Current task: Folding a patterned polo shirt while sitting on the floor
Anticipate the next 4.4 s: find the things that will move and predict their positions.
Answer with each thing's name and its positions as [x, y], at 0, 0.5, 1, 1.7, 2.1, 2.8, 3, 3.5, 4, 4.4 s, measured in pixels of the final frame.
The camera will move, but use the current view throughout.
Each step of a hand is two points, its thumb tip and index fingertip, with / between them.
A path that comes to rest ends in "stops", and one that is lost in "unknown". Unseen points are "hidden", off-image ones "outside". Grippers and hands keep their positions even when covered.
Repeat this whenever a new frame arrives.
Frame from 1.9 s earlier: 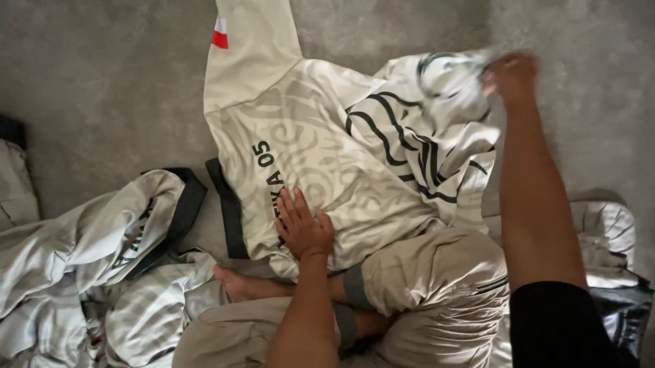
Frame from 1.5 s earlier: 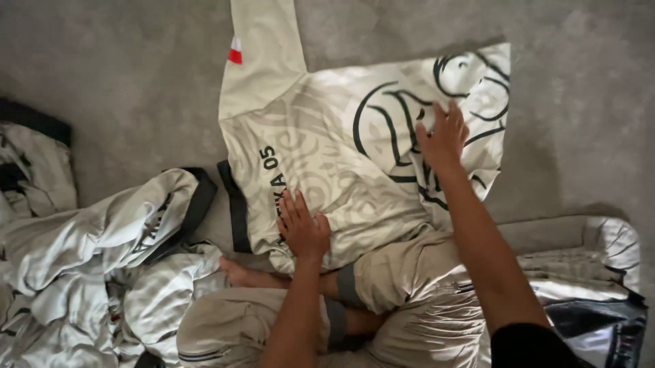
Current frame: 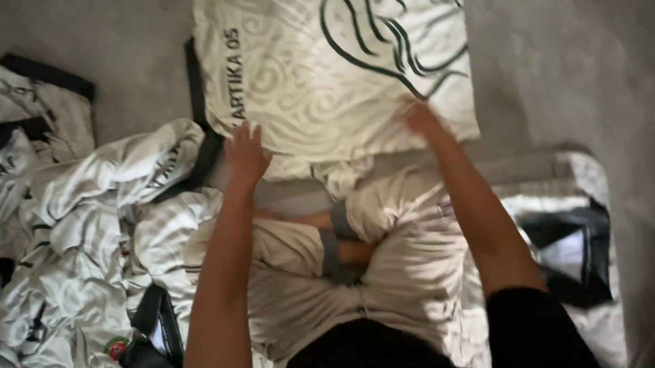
cream patterned polo shirt with black collar: [333, 72] [340, 81] [342, 94] [341, 102] [340, 108] [335, 122] [334, 125] [331, 131] [328, 126] [325, 124]
left hand: [269, 155]/[258, 131] [303, 166]/[288, 158] [265, 170]/[247, 145] [248, 159]/[245, 158] [244, 157]/[235, 152] [244, 175]/[226, 158] [247, 169]/[241, 154] [245, 184]/[244, 184] [239, 167]/[238, 166] [233, 168]/[236, 172]
right hand: [403, 124]/[403, 117] [467, 129]/[473, 129] [395, 130]/[395, 118] [311, 208]/[315, 197] [315, 211]/[301, 200] [310, 215]/[315, 221] [306, 233]/[302, 207] [307, 232]/[298, 224] [295, 224]/[289, 213] [272, 132]/[270, 138]

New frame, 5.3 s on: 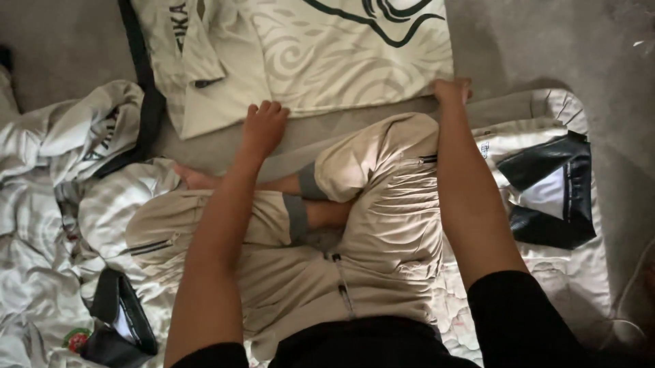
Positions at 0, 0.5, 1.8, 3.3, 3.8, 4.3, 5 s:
cream patterned polo shirt with black collar: [297, 46] [306, 51] [300, 55] [272, 15] [270, 17] [258, 15] [263, 10]
left hand: [282, 120]/[283, 115] [284, 123]/[279, 117] [270, 121]/[236, 116] [257, 103]/[230, 103] [262, 108]/[232, 105] [267, 110]/[233, 105] [268, 110]/[235, 105]
right hand: [431, 84]/[469, 79] [446, 75]/[465, 77] [314, 107]/[310, 97] outside outside outside outside

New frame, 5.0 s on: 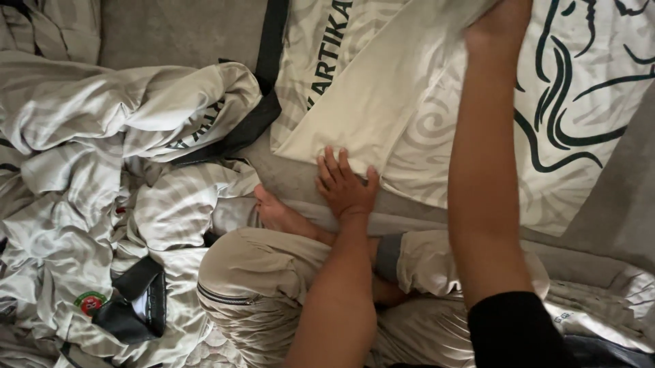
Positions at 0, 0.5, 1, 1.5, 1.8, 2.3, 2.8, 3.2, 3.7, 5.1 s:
cream patterned polo shirt with black collar: [445, 87] [445, 91] [443, 101] [447, 129] [439, 148] [442, 184] [446, 187] [448, 158] [438, 138] [434, 157]
left hand: [372, 170]/[342, 151] [371, 170]/[341, 151] [366, 172]/[338, 156] [373, 176]/[344, 161] [363, 183]/[341, 180] [407, 235]/[400, 228] [450, 302]/[446, 286] [434, 239]/[443, 232] [405, 198]/[417, 193] [395, 227]/[393, 222]
right hand: [553, 74]/[552, 54] [560, 38]/[559, 8] [571, 156]/[541, 116] [568, 167]/[568, 169] [551, 203]/[554, 203] [500, 240]/[511, 229] unknown

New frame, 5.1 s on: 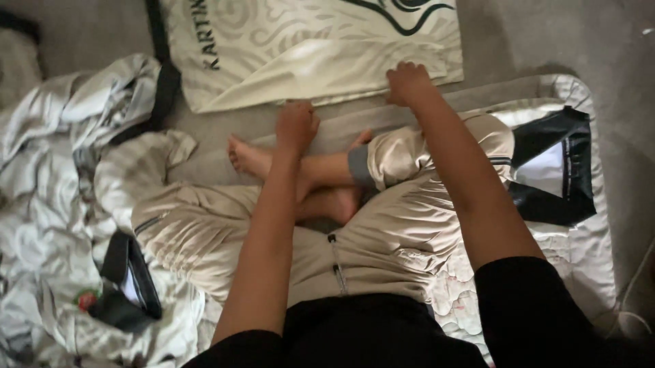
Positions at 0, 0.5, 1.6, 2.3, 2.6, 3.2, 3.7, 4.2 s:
cream patterned polo shirt with black collar: [312, 46] [316, 58] [320, 21] [311, 34] [313, 32] [306, 39] stops
left hand: [313, 116]/[310, 114] [274, 121]/[266, 117] [285, 69]/[262, 45] [200, 88]/[189, 85] [248, 86]/[241, 70] [280, 105]/[280, 95] [285, 104]/[283, 94] [287, 105]/[285, 95]
right hand: [386, 98]/[393, 77] [336, 87]/[340, 70] [315, 63]/[326, 53] [293, 104]/[294, 90] [312, 85]/[317, 72] [382, 70]/[388, 62] [434, 67]/[448, 56] [442, 71]/[446, 58]

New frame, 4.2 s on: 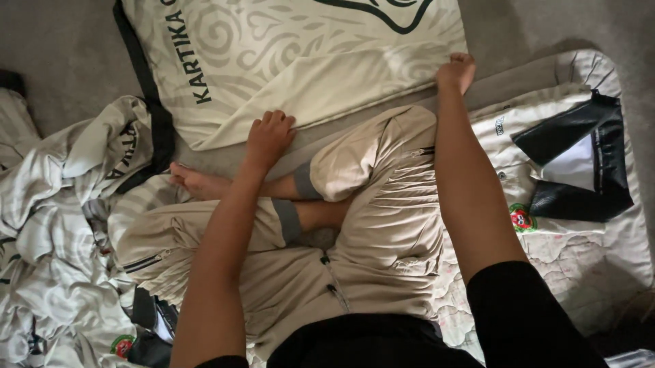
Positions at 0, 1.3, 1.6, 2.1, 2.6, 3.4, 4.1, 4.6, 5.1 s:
cream patterned polo shirt with black collar: [302, 56] [304, 67] [304, 67] [304, 67] [297, 56] [294, 55] [297, 54] [301, 40] [302, 31]
left hand: [293, 131]/[289, 123] [309, 175]/[300, 182] [338, 246]/[371, 177] [327, 149]/[317, 163] [315, 107]/[313, 105] [327, 117]/[321, 108] stops
right hand: [450, 68]/[453, 54] [387, 134]/[412, 113] [447, 164]/[474, 163] [411, 85]/[416, 89] [440, 70]/[443, 73] [441, 65]/[451, 64] [416, 70]/[423, 60] [411, 71]/[415, 68] [425, 57]/[426, 51]

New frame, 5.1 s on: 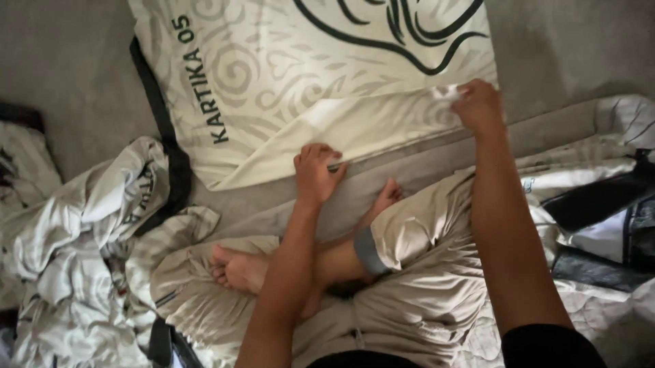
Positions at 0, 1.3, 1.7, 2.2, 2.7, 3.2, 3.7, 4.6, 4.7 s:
cream patterned polo shirt with black collar: [322, 72] [322, 61] [310, 65] [319, 69] [323, 69] [324, 67] [320, 62] [307, 49] [307, 49]
left hand: [347, 165]/[339, 158] [248, 167]/[243, 160] [218, 196]/[214, 189] [301, 172]/[299, 164] [299, 169]/[273, 153] [301, 178]/[278, 159] [218, 173]/[203, 159] [247, 121]/[230, 103] [243, 86]/[225, 68]
right hand: [454, 107]/[455, 99] [400, 118]/[400, 110] [272, 193]/[269, 181] [442, 124]/[444, 115] [406, 133]/[401, 120] [423, 139]/[421, 122] [337, 170]/[333, 154] [308, 158]/[310, 146] [287, 132]/[286, 118]

